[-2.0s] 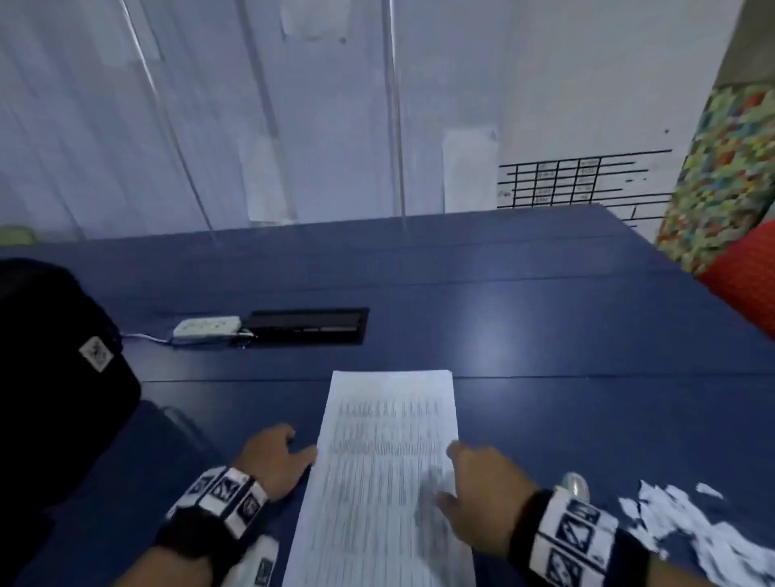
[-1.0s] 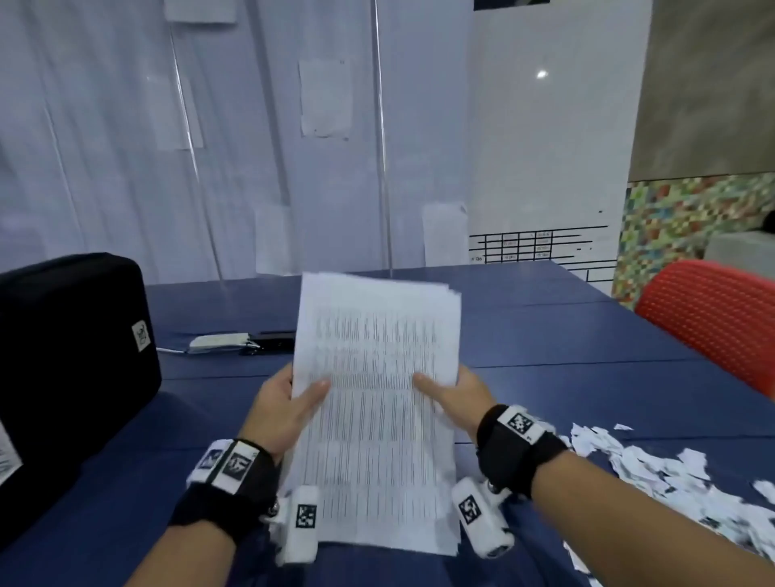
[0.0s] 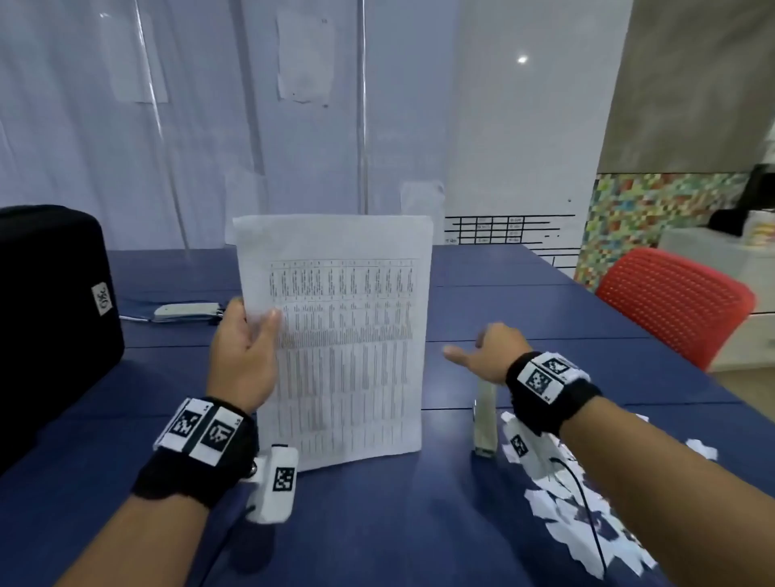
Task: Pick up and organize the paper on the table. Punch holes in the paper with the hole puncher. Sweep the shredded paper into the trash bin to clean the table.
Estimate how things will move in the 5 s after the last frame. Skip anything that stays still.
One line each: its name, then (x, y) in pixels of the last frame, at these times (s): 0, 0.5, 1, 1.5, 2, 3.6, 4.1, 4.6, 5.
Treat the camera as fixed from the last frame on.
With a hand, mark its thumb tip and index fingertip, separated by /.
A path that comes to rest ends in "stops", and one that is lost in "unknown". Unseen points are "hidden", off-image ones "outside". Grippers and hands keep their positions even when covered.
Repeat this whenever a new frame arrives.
stack of printed paper sheets: (341, 341) (349, 347) (335, 350) (286, 439) (304, 456) (326, 411) (341, 438) (355, 463) (355, 463)
pale green stapler-style hole puncher: (484, 419) (483, 425) (471, 386) (456, 356) (453, 372) (469, 400) (465, 405) (462, 410) (462, 410)
left hand: (275, 305)/(278, 308) (284, 313)/(289, 307) (269, 299)/(273, 302) (338, 347)/(330, 348) (356, 360)/(347, 363) (294, 344)/(292, 345) unknown
right hand: (441, 348)/(478, 356) (466, 422)/(479, 410) (469, 400)/(478, 395) (445, 376)/(458, 358) (433, 389)/(450, 362) (446, 364)/(461, 399) unknown

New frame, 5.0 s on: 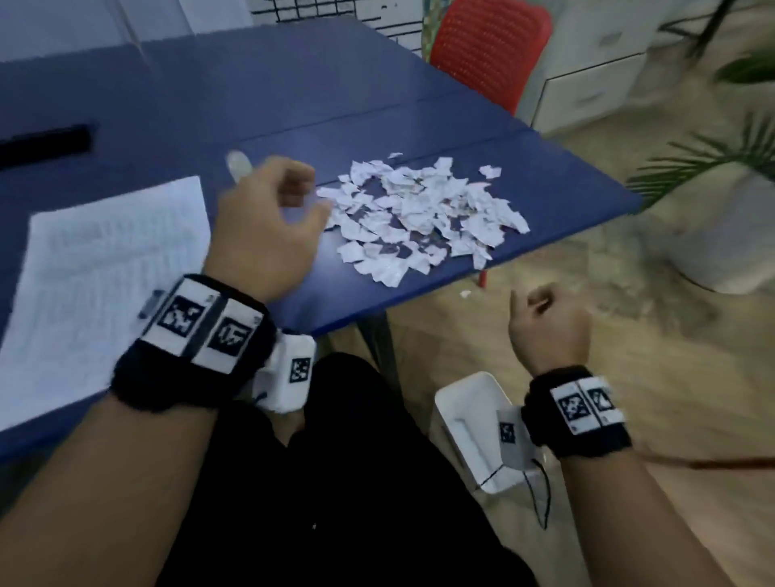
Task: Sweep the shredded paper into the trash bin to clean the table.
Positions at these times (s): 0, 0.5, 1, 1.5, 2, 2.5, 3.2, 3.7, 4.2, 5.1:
pile of shredded white paper: (418, 218) (418, 218) (418, 218) (418, 218) (418, 218) (430, 204) (435, 190) (435, 187) (443, 183) (441, 194)
small white trash bin: (482, 430) (485, 430) (487, 431) (489, 355) (518, 340) (508, 326) (516, 324) (480, 331) (511, 320) (489, 319)
left hand: (327, 198)/(316, 178) (411, 248)/(403, 234) (406, 246)/(405, 233) (445, 279)/(421, 234) (508, 315)/(515, 274) (485, 263)/(476, 225) (509, 273)/(521, 242) (442, 273)/(419, 233) (502, 290)/(508, 262) (444, 276)/(425, 246)

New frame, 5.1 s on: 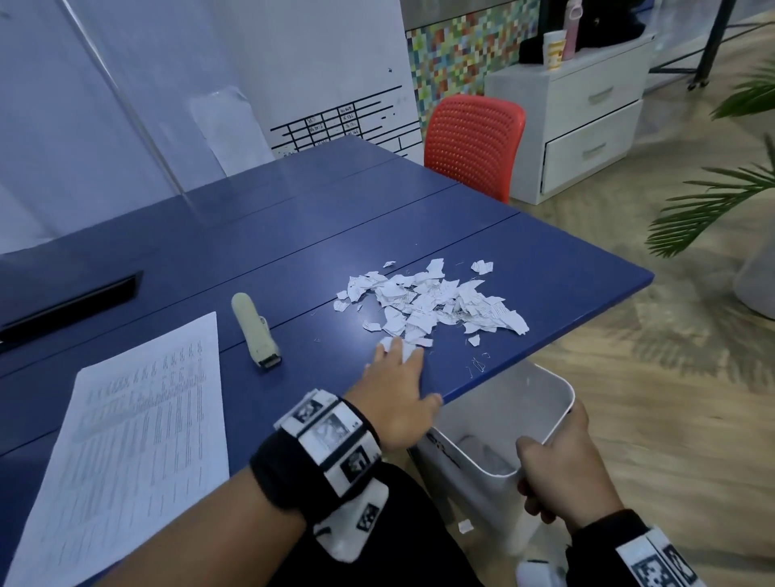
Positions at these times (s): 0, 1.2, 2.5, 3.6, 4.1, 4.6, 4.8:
pile of shredded white paper: (427, 305) (430, 303) (445, 307) (461, 314) (403, 287) stops
small white trash bin: (496, 438) (495, 439) (530, 427) (546, 425) (530, 427) (562, 414) (555, 416)
left hand: (439, 395)/(420, 359) (372, 342)/(334, 315) (500, 412)/(484, 351) (506, 401)/(512, 348) (488, 368)/(466, 307) (555, 446)/(539, 368) (537, 432)/(535, 356)
right hand: (530, 446)/(541, 405) (534, 449)/(543, 401) (549, 440)/(553, 395) (569, 434)/(579, 393) (570, 434)/(580, 390) (569, 436)/(573, 391) (567, 436)/(576, 384)

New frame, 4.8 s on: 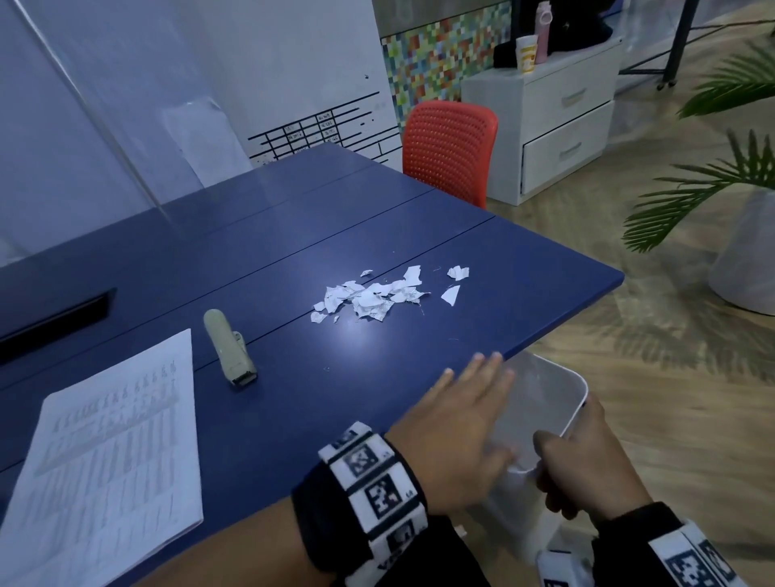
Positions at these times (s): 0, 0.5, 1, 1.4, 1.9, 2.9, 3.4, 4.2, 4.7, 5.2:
pile of shredded white paper: (378, 297) (378, 297) (378, 297) (394, 289) (444, 331) (403, 299) (443, 341) (436, 281) stops
small white trash bin: (533, 421) (488, 443) (495, 438) (487, 433) (507, 428) (496, 430) (505, 430) (499, 432) (535, 427) (534, 422)
left hand: (511, 440)/(508, 363) (422, 400)/(375, 353) (457, 369)/(455, 315) (397, 325)/(387, 293) (469, 402)/(469, 343) (359, 328)/(344, 307) (465, 422)/(462, 359) (422, 318)/(404, 277) (529, 423)/(517, 353) (532, 374)/(527, 313)
right hand: (545, 441)/(552, 387) (525, 452)/(535, 405) (535, 449)/(542, 395) (532, 440)/(539, 396) (541, 436)/(548, 393) (541, 438)/(544, 398) (542, 440)/(543, 397) (551, 438)/(552, 394) (558, 428)/(568, 393) (576, 427)/(578, 388)

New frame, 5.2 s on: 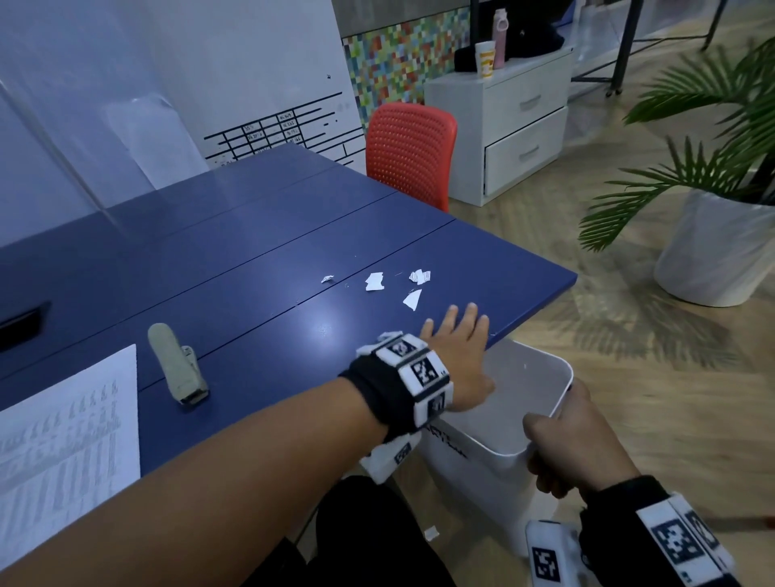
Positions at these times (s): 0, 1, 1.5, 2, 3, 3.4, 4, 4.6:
pile of shredded white paper: (397, 286) (397, 286) (397, 286) (397, 286) (421, 278) (429, 275) (525, 457) (483, 534)
small white trash bin: (496, 424) (478, 423) (472, 427) (471, 433) (487, 424) (492, 423) (525, 424) (484, 501)
left hand: (493, 377)/(487, 316) (360, 302)/(321, 277) (429, 367)/(414, 319) (395, 291)/(386, 249) (446, 311)/(447, 275) (446, 308)/(435, 273) (522, 472)/(538, 411) outside/(354, 554)
right hand: (536, 427)/(537, 387) (526, 435)/(527, 389) (525, 436)/(524, 390) (527, 438)/(528, 387) (544, 435)/(547, 391) (550, 438)/(552, 389) (561, 440)/(565, 395) (523, 558)/(546, 524)

